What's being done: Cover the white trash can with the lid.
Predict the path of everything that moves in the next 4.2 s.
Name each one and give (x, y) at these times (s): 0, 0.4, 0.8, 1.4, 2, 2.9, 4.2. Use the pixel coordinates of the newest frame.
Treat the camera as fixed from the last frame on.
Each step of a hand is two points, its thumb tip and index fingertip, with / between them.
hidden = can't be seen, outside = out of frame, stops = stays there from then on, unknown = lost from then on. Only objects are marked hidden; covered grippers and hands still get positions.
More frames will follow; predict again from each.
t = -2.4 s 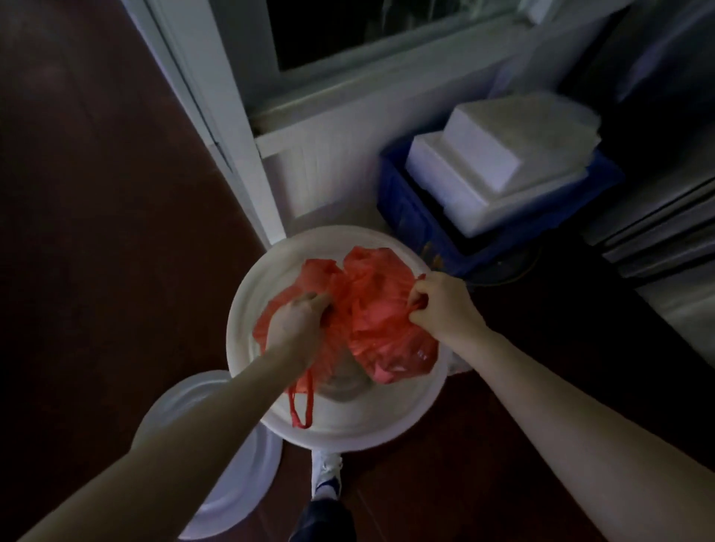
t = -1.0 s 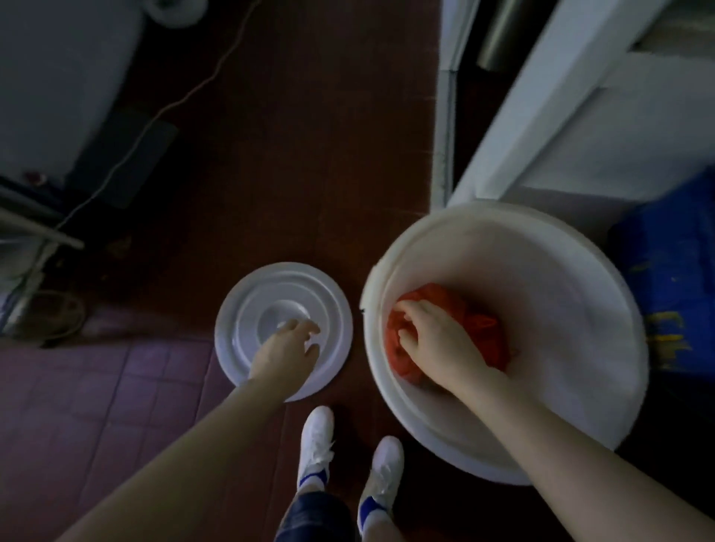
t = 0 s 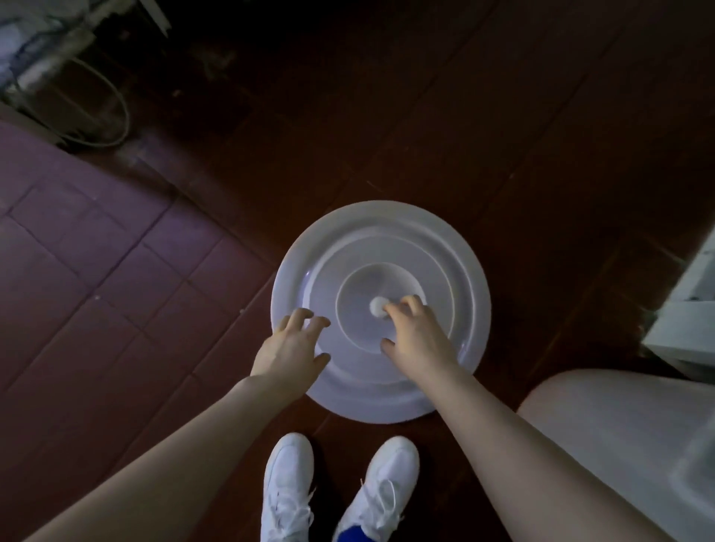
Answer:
round white trash can lid: (381, 310) (380, 312) (367, 316) (421, 347) hidden outside hidden
left hand: (327, 350)/(327, 316) (330, 343)/(337, 316) (313, 338)/(318, 309) outside unknown
right hand: (383, 337)/(386, 304) (379, 311)/(373, 295) (374, 309)/(368, 297) (549, 405)/(474, 246) unknown

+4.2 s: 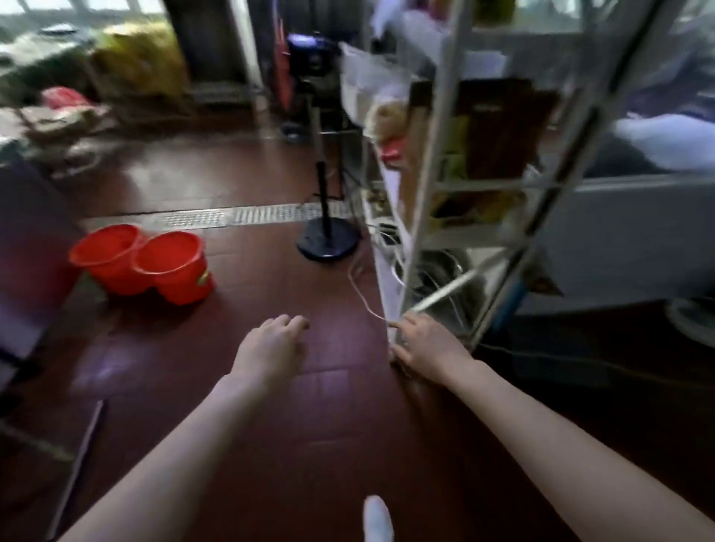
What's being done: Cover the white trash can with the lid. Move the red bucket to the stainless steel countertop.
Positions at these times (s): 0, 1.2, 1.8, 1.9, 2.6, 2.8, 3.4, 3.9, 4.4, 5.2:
red bucket: (174, 266) (174, 266) (174, 266) (174, 266) (181, 265) (185, 253) (141, 153) (57, 84) outside outside
left hand: (300, 342)/(307, 320) (99, 188)/(101, 183) (137, 222)/(134, 222) (146, 235)/(144, 237) (153, 274)/(149, 273) (153, 261)/(151, 258) (104, 159)/(102, 152) (22, 86)/(16, 80) outside outside
right hand: (389, 343)/(390, 320) (162, 172)/(160, 168) (175, 200)/(175, 200) (181, 212)/(181, 213) (197, 237)/(192, 237) (200, 223)/(194, 224) (163, 130)/(157, 125) (82, 61)/(70, 53) outside outside

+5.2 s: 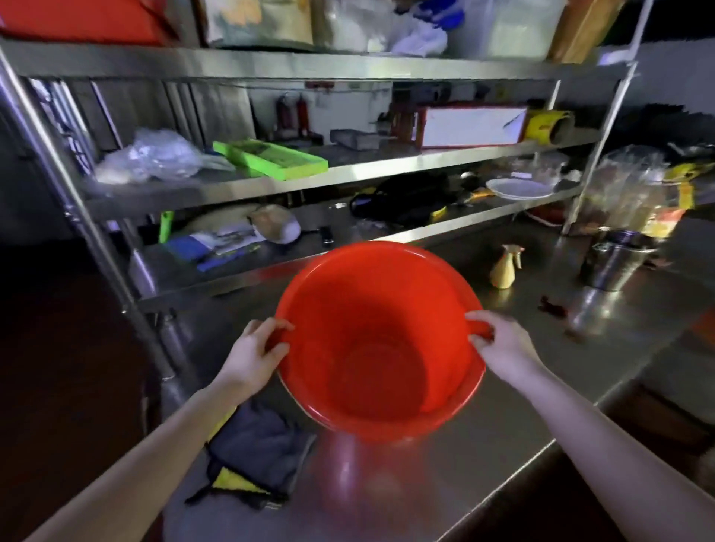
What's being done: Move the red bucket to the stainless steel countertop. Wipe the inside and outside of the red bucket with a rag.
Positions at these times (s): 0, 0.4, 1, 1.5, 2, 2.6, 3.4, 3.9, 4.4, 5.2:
red bucket: (380, 339) (374, 329) (379, 315) (379, 315) (379, 315) (379, 315) (366, 315) (372, 318) (376, 315) (367, 324)
gray and yellow rag: (255, 453) (255, 453) (255, 453) (255, 453) (252, 452) (317, 474) (398, 356) (441, 326) (448, 330) (439, 313)
left hand: (285, 347)/(294, 331) (299, 309)/(304, 300) (286, 363)/(274, 346) (218, 478)/(208, 461) (283, 506)/(265, 477) (295, 474)/(299, 453) (364, 315)/(364, 303) (370, 338)/(365, 325) (424, 332)/(392, 334) (374, 343)/(357, 340)
right hand: (473, 339)/(465, 317) (449, 283)/(442, 272) (400, 269)/(392, 262) (250, 417)/(232, 409) (293, 468)/(274, 461) (341, 458)/(326, 447) (415, 313)/(411, 307) (443, 292)/(448, 309) (445, 296)/(450, 310) (438, 288)/(448, 302)

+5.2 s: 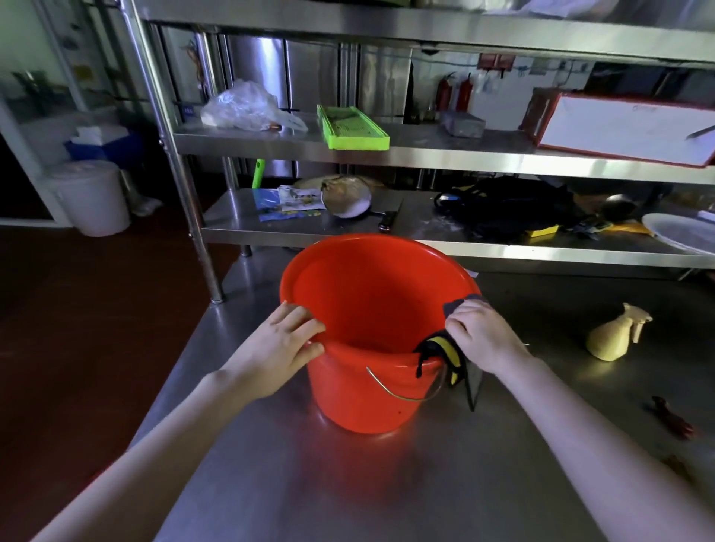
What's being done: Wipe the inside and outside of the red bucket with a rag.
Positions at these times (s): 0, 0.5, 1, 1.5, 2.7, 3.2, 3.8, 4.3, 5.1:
red bucket: (377, 326) (375, 325) (370, 324) (363, 328) (360, 325) (344, 331) (348, 333) (342, 330) (339, 331)
gray and yellow rag: (456, 349) (435, 371) (406, 387) (381, 394) (404, 374) (420, 346) (428, 353) (396, 381) (410, 348)
left hand: (325, 344)/(322, 334) (357, 361)/(346, 350) (317, 360)/(322, 343) (315, 383)/(317, 361) (325, 367)/(329, 353) (345, 376)/(340, 361) (297, 374)/(298, 350) (328, 399)/(324, 373) (286, 382)/(294, 357)
right hand: (453, 318)/(459, 339) (432, 330)/(435, 348) (407, 353)/(408, 373) (378, 361)/(381, 388) (406, 341)/(406, 362) (420, 316)/(418, 334) (421, 321)/(419, 337) (391, 348)/(398, 368) (408, 323)/(408, 340)

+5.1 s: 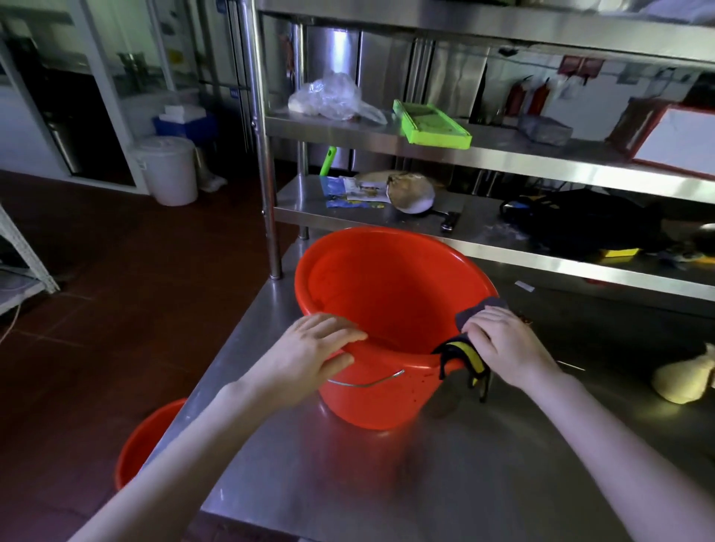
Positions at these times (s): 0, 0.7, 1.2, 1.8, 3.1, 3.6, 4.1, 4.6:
red bucket: (391, 322) (381, 319) (379, 312) (369, 314) (359, 335) (383, 348) (369, 326) (368, 333)
gray and yellow rag: (471, 346) (449, 353) (412, 367) (393, 384) (391, 433) (355, 417) (366, 360) (377, 358)
left hand: (353, 355)/(360, 336) (322, 339)/(322, 327) (331, 354)/(329, 335) (317, 354)/(324, 331) (297, 399)/(257, 366) (305, 401)/(268, 366) stops
right hand: (471, 322)/(468, 339) (445, 320)/(447, 340) (394, 342)/(398, 362) (347, 353)/(360, 373) (369, 464)/(365, 457) (320, 440)/(334, 405) (344, 352)/(356, 335) (354, 347)/(366, 333)

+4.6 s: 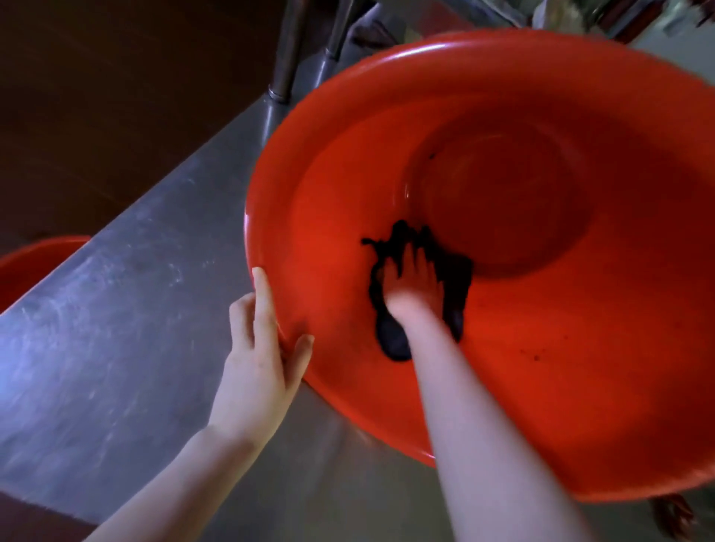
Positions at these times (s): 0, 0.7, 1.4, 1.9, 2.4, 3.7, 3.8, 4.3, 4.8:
red bucket: (486, 268) (482, 245) (502, 247) (474, 234) (474, 236) (481, 240) (471, 232) (462, 215) (492, 252)
gray and yellow rag: (418, 291) (412, 275) (431, 317) (414, 273) (413, 268) (394, 304) (407, 261) (390, 267) (393, 327)
left hand: (313, 344)/(255, 275) (308, 343)/(254, 266) (337, 339)/(330, 296) (336, 354)/(317, 286) (340, 353)/(319, 282) (331, 333)/(317, 263) (333, 332)/(313, 261) (331, 326)/(301, 252) (319, 314)/(324, 235)
right hand: (391, 262)/(411, 246) (384, 246)/(410, 231) (393, 287)/(411, 259) (386, 241)/(406, 228) (385, 237)/(405, 224) (358, 280)/(376, 246) (375, 233)/(393, 214) (361, 235)/(377, 211) (350, 313)/(365, 265)

